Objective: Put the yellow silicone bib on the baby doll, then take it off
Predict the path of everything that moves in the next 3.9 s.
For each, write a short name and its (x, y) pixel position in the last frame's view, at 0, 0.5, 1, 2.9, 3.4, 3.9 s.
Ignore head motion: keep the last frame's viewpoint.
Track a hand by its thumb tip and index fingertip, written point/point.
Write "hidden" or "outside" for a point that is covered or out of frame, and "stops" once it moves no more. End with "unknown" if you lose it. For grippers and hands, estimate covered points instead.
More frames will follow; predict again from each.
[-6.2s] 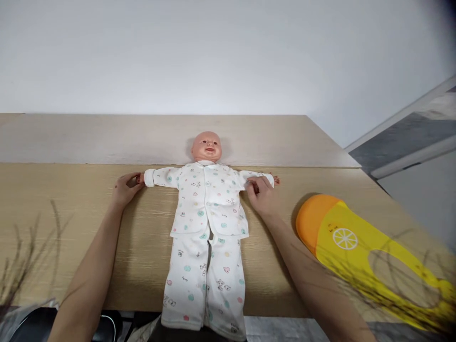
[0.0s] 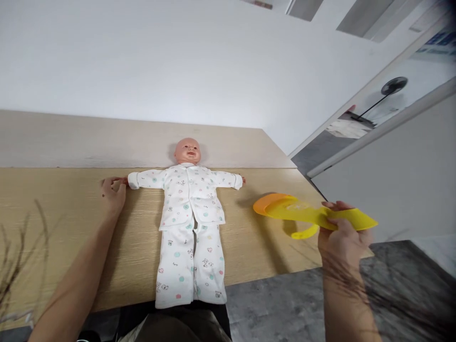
yellow silicone bib with orange pocket: (303, 210) (283, 254) (223, 213) (187, 178) (188, 180) (190, 181)
right hand: (331, 220)/(338, 206) (354, 205)/(363, 162) (269, 144)/(252, 138) (203, 157)/(202, 155) (200, 155)/(198, 154) (190, 153)/(187, 154)

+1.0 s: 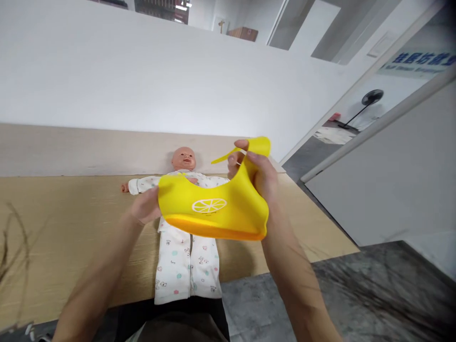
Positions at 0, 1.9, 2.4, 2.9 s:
yellow silicone bib with orange pocket: (212, 207) (185, 184) stops
right hand: (242, 151)/(232, 147) (199, 164)/(198, 163) (196, 162)/(194, 162) (187, 161)/(184, 162)

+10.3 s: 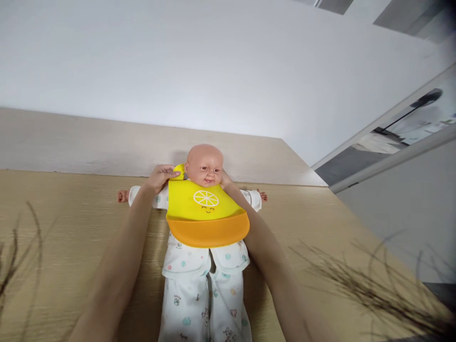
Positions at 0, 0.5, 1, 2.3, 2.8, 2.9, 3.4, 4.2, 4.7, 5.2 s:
yellow silicone bib with orange pocket: (207, 206) (205, 206) (202, 206) (196, 201) (194, 198) (193, 198) (193, 197) stops
baby doll in white pajamas: (207, 253) (206, 254) (204, 253) (199, 249) (197, 247) (197, 247) (196, 243) stops
left hand: (182, 175)/(179, 175) (181, 171)/(180, 172) (183, 174)/(186, 164) (179, 171)/(179, 166) (180, 171)/(178, 166) (179, 169)/(177, 166) (181, 173)/(178, 163) stops

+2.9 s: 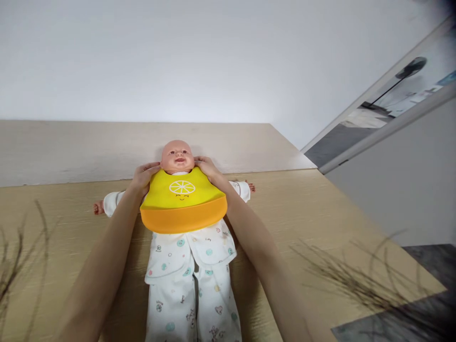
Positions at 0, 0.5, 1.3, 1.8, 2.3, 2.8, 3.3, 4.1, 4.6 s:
right hand: (193, 166)/(188, 164) (200, 169)/(192, 158) (198, 172)/(189, 157) (197, 175)/(189, 160) (194, 174)/(189, 161) (198, 173)/(198, 164) (232, 202)/(225, 195) (216, 210)/(209, 195) (216, 210)/(210, 196)

